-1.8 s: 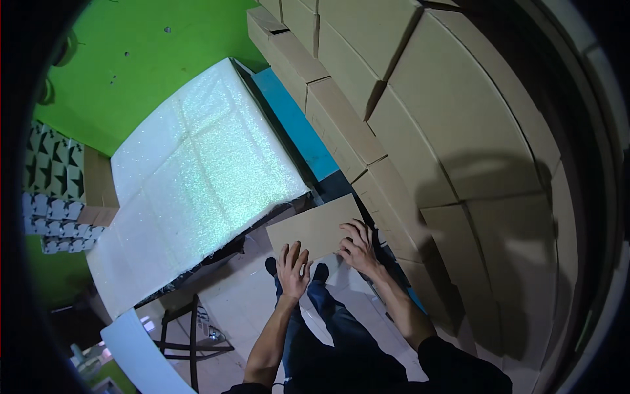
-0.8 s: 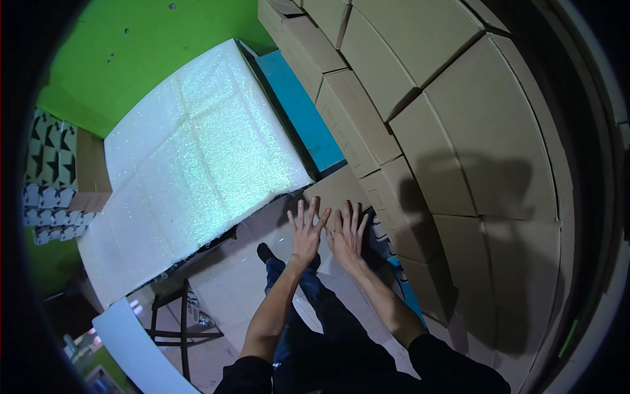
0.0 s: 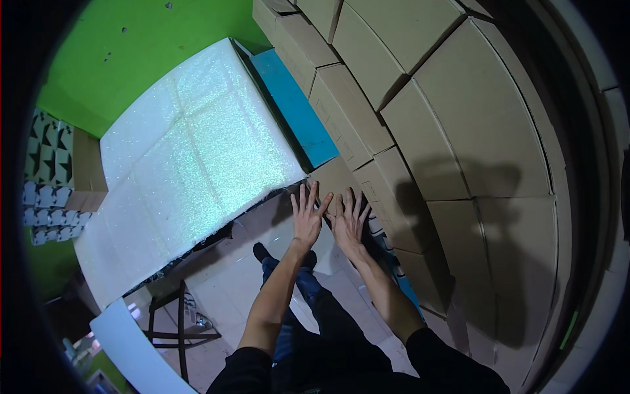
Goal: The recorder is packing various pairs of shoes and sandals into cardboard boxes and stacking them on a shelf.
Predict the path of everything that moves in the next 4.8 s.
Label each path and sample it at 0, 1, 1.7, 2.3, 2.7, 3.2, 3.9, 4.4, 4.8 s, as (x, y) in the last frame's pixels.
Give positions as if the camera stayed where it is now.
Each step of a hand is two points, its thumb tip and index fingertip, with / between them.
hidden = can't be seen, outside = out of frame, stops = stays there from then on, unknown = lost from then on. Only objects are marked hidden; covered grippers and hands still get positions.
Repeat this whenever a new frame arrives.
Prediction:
white star-patterned shoebox: hidden hidden hidden hidden hidden (102, 178) (186, 191) (176, 194) (184, 194)
right hand: (329, 216)/(341, 194) (152, 234)/(143, 207) unknown

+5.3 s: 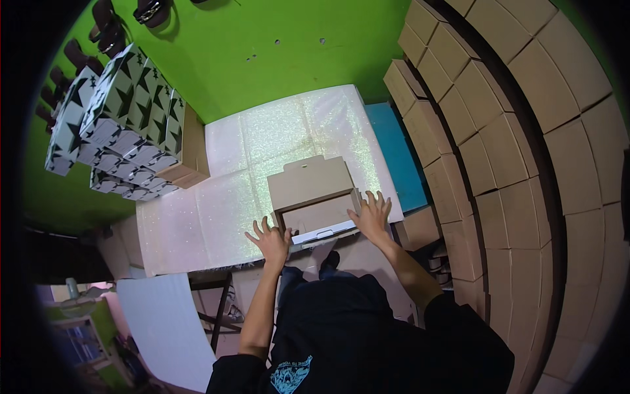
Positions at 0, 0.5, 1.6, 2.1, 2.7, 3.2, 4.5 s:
glittery rose-gold heeled sandal: hidden hidden (439, 252) (439, 252) (439, 252) (439, 250) (419, 261)
glittery rose-gold heeled sandal: hidden hidden (438, 265) (438, 265) (433, 265) (440, 264) (421, 270)
left hand: (288, 232)/(278, 234) (301, 245)/(272, 227) (369, 328)/(371, 305) (420, 288)/(422, 263) (423, 273)/(425, 256) (431, 265)/(432, 246) (401, 282)/(405, 266)
right hand: (351, 213)/(360, 202) (346, 237)/(362, 202) (396, 312)/(412, 296) (425, 292)/(437, 275) (427, 281)/(441, 261) (432, 279)/(445, 261) (417, 271)/(424, 252)

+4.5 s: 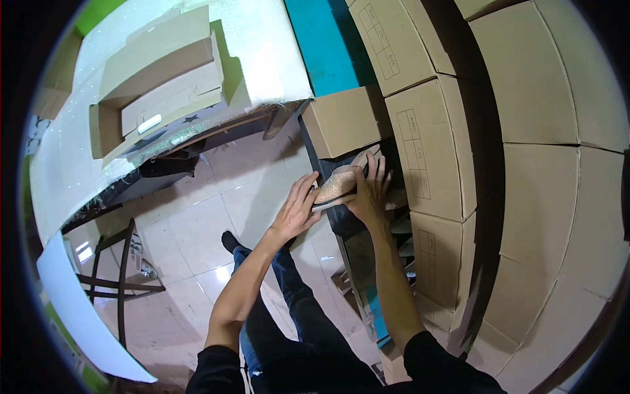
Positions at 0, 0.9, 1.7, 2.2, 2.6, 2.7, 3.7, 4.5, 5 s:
glittery rose-gold heeled sandal: (344, 180) (207, 274) (133, 55) (149, 81) (151, 77) (156, 77) (138, 74) (150, 90) (156, 91)
glittery rose-gold heeled sandal: (348, 196) (226, 294) (143, 75) (158, 100) (165, 99) (169, 101) (165, 112) stops
left hand: (317, 215)/(321, 188) (207, 305)/(154, 268) (122, 131)/(97, 74) (143, 145)/(121, 88) (148, 130)/(146, 77) (151, 135)/(149, 84) (110, 123)/(120, 88) (131, 127)/(138, 90) (138, 119)/(140, 81)
right hand: (343, 198)/(353, 166) (233, 286)/(224, 260) (155, 85)/(147, 44) (165, 101)/(157, 72) (168, 110)/(156, 79) (170, 114)/(155, 81) (193, 75)/(182, 37) (206, 72)/(195, 51) (202, 84)/(202, 65)

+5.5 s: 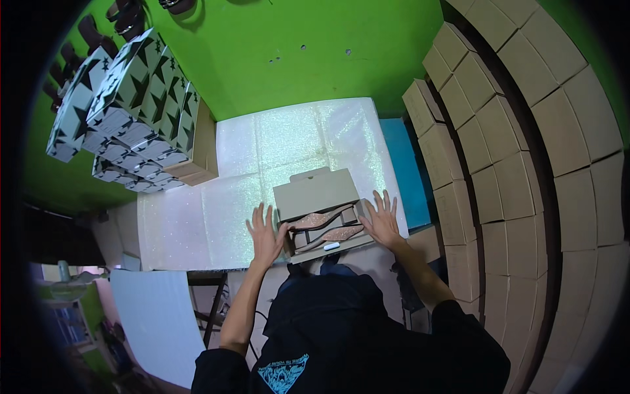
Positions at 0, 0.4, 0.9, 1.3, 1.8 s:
left hand: (285, 226)/(269, 207) (305, 251)/(286, 231) (295, 231)/(275, 218) (295, 227)/(277, 212) (299, 227)/(280, 213)
right hand: (361, 219)/(367, 202) (351, 235)/(362, 209) (348, 219)/(358, 197) (351, 223)/(364, 202) (314, 167)/(322, 166)

